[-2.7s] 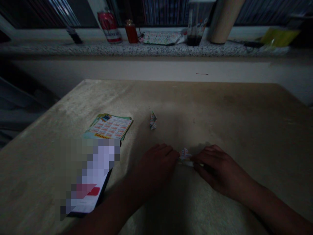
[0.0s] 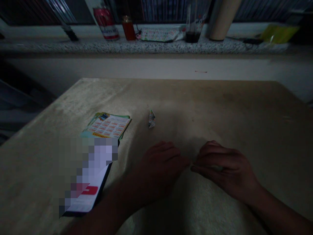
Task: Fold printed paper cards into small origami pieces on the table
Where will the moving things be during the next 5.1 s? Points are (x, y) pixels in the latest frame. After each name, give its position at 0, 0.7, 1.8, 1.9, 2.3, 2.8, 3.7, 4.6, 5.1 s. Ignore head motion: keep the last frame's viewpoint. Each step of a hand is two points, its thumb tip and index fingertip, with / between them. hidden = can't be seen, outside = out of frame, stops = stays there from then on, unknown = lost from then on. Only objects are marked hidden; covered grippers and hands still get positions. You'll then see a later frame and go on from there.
printed paper card origami piece: hidden (189, 158) (186, 149) (189, 150) (191, 148) (194, 147) (194, 147) (193, 153) (194, 153)
left hand: (182, 165)/(184, 171) (181, 161)/(180, 161) (171, 154)/(177, 153) (172, 155)/(178, 155) (180, 152)/(179, 154) (176, 151)/(177, 150) (178, 153)/(179, 155) (184, 158)/(186, 161) (185, 155)/(185, 159)
right hand: (194, 168)/(195, 173) (202, 160)/(205, 163) (205, 158)/(202, 157) (205, 157)/(202, 157) (211, 156)/(204, 156) (211, 151)/(207, 143) (211, 151)/(207, 153) (207, 156)/(216, 174) (206, 154)/(215, 176)

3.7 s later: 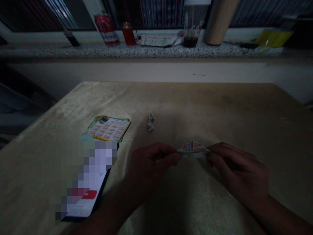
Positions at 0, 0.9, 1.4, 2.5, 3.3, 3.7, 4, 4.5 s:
printed paper card origami piece: (193, 149) (192, 156) (193, 156) (198, 159) (189, 148) (193, 155) (195, 158) (193, 152)
left hand: (177, 156)/(178, 158) (183, 160)/(185, 164) (184, 158)/(184, 162) (189, 167)/(190, 171) (181, 154)/(179, 156) (184, 158)/(182, 161) (185, 160)/(182, 163) (182, 158)/(176, 139)
right hand: (209, 154)/(205, 156) (205, 159)/(215, 177) (204, 157)/(214, 179) (195, 164)/(190, 166) (205, 153)/(203, 152) (208, 157)/(212, 178) (209, 161)/(222, 185) (212, 153)/(220, 180)

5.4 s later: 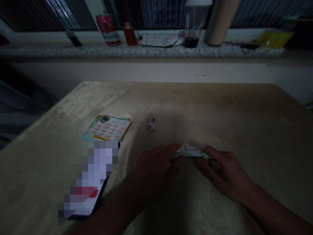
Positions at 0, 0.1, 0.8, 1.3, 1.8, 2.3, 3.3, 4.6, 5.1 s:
printed paper card origami piece: (190, 152) (189, 154) (195, 159) (202, 167) (194, 157) (193, 172) (189, 174) (191, 182) (192, 172)
left hand: (182, 159)/(182, 149) (183, 161)/(184, 150) (194, 175)/(202, 166) (192, 168)/(186, 148) (192, 163)/(185, 159) (194, 169)/(190, 167) (190, 165)/(191, 166) (193, 172)/(191, 178) (188, 163)/(187, 169)
right hand: (196, 161)/(200, 167) (195, 163)/(200, 168) (195, 164)/(196, 173) (197, 171)/(206, 185) (206, 170)/(200, 169) (198, 173)/(199, 179) (194, 169)/(195, 176) (194, 174)/(194, 175) (195, 166)/(196, 176)

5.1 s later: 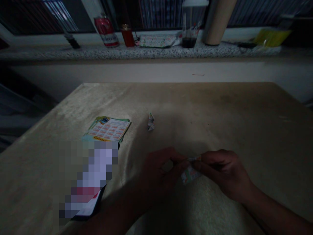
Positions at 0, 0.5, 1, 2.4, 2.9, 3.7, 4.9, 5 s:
printed paper card origami piece: (191, 171) (192, 164) (190, 163) (193, 185) (191, 173) (189, 176) (185, 159) (182, 159)
left hand: (186, 162)/(186, 168) (183, 161)/(184, 166) (185, 159)/(177, 157) (191, 175)/(188, 183) (188, 165)/(187, 171) (189, 171)/(192, 173) (184, 160)/(182, 158) (178, 159)/(177, 154)
right hand: (193, 166)/(194, 175) (196, 164)/(195, 168) (198, 169)/(194, 149) (192, 174)/(191, 180) (193, 167)/(189, 165) (192, 168)/(191, 169) (189, 163)/(185, 157) (191, 163)/(187, 158)

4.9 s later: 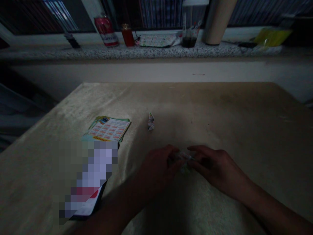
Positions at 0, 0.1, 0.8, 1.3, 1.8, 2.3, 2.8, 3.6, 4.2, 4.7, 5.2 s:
printed paper card origami piece: (185, 159) (182, 159) (181, 158) (182, 160) (183, 161) (183, 160) (184, 162) (185, 160) (187, 162) (192, 161) (195, 161)
left hand: (184, 160)/(182, 158) (178, 159)/(177, 154) (176, 162)/(177, 164) (174, 154)/(172, 156) (174, 152)/(172, 151) (175, 152)/(173, 149) (178, 157)/(180, 151) (178, 156)/(180, 150) (181, 158)/(182, 152) (186, 162)/(184, 166) (188, 164)/(185, 170)
right hand: (189, 163)/(185, 157) (191, 163)/(187, 158) (192, 160)/(186, 160) (188, 155)/(189, 156) (186, 152)/(188, 155) (186, 151)/(188, 155) (185, 153)/(190, 158) (192, 155)/(190, 151) (186, 160)/(188, 164) (188, 163)/(187, 169) (192, 161)/(190, 170)

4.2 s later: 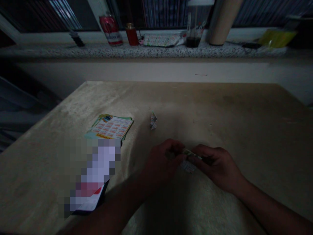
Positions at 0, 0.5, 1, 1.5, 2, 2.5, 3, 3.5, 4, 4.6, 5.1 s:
printed paper card origami piece: (189, 161) (194, 160) (197, 161) (198, 160) (189, 151) (189, 149) (188, 149) (187, 150) (191, 153) (194, 155) (196, 165)
left hand: (183, 157)/(184, 151) (188, 161)/(186, 165) (191, 163)/(187, 169) (192, 160)/(191, 166) (184, 151)/(182, 155) (186, 156)/(188, 150) (185, 153)/(186, 150) (188, 158)/(185, 151) (189, 159)/(187, 148) (191, 159)/(191, 154) (194, 165)/(197, 168)
right hand: (188, 159)/(190, 163) (190, 162)/(190, 168) (195, 160)/(192, 169) (195, 160)/(191, 162) (197, 158)/(194, 153) (196, 159)/(194, 152) (197, 156)/(194, 151) (196, 153)/(194, 159) (195, 155)/(193, 163) (195, 160)/(195, 166) (196, 167)/(202, 179)

